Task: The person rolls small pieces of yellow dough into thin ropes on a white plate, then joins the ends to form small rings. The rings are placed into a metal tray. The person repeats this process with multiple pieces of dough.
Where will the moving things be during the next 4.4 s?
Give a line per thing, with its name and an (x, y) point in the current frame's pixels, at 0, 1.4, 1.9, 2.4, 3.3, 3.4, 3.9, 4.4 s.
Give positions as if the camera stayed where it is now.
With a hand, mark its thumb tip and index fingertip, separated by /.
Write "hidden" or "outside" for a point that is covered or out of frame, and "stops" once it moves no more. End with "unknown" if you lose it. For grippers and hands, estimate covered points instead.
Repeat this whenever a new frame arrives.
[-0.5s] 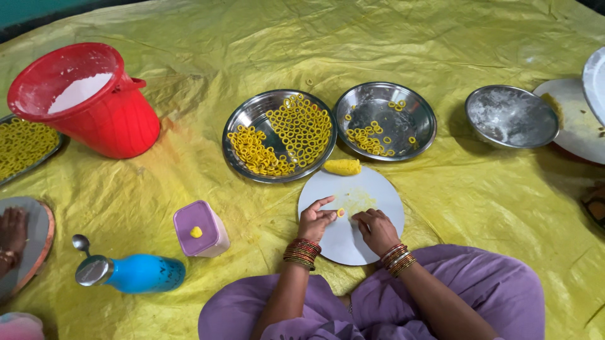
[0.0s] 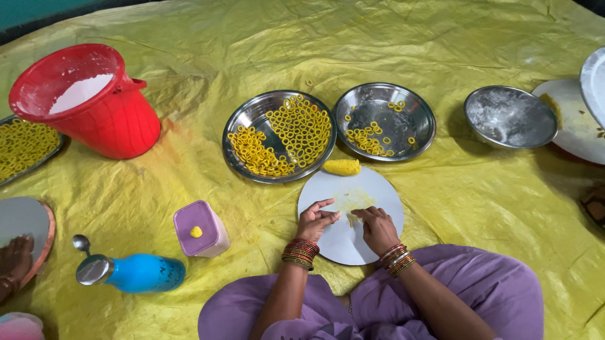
large yellow dough log: (341, 167) (336, 174) (340, 176) (348, 179) (342, 181) (343, 182) (344, 177) (341, 174)
small yellow dough piece: hidden hidden hidden hidden (357, 196) (361, 196) (401, 187) (349, 197)
left hand: (337, 216)/(334, 202) (324, 225)/(322, 222) (338, 209)/(346, 181) (343, 199)/(343, 171) (350, 198)/(344, 172) (348, 200)/(345, 172) (346, 183)/(339, 170) (334, 177)/(329, 157)
right hand: (367, 223)/(354, 212) (346, 185)/(350, 164) (353, 188)/(352, 169) (358, 186)/(353, 170) (358, 198)/(359, 188) (359, 198)/(361, 189) (396, 185)/(402, 180) (354, 191)/(362, 179)

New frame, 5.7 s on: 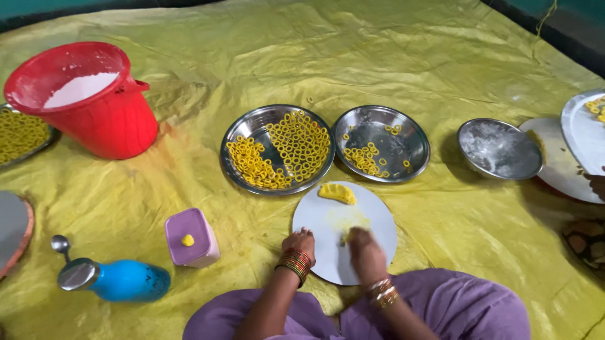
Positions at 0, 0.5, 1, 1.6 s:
left hand: (307, 255)/(309, 229) (306, 252)/(307, 234) (309, 248)/(312, 232) (312, 250)/(313, 244)
right hand: (352, 243)/(352, 232) (338, 194)/(371, 177) (326, 218)/(354, 197) (353, 199)/(354, 179)

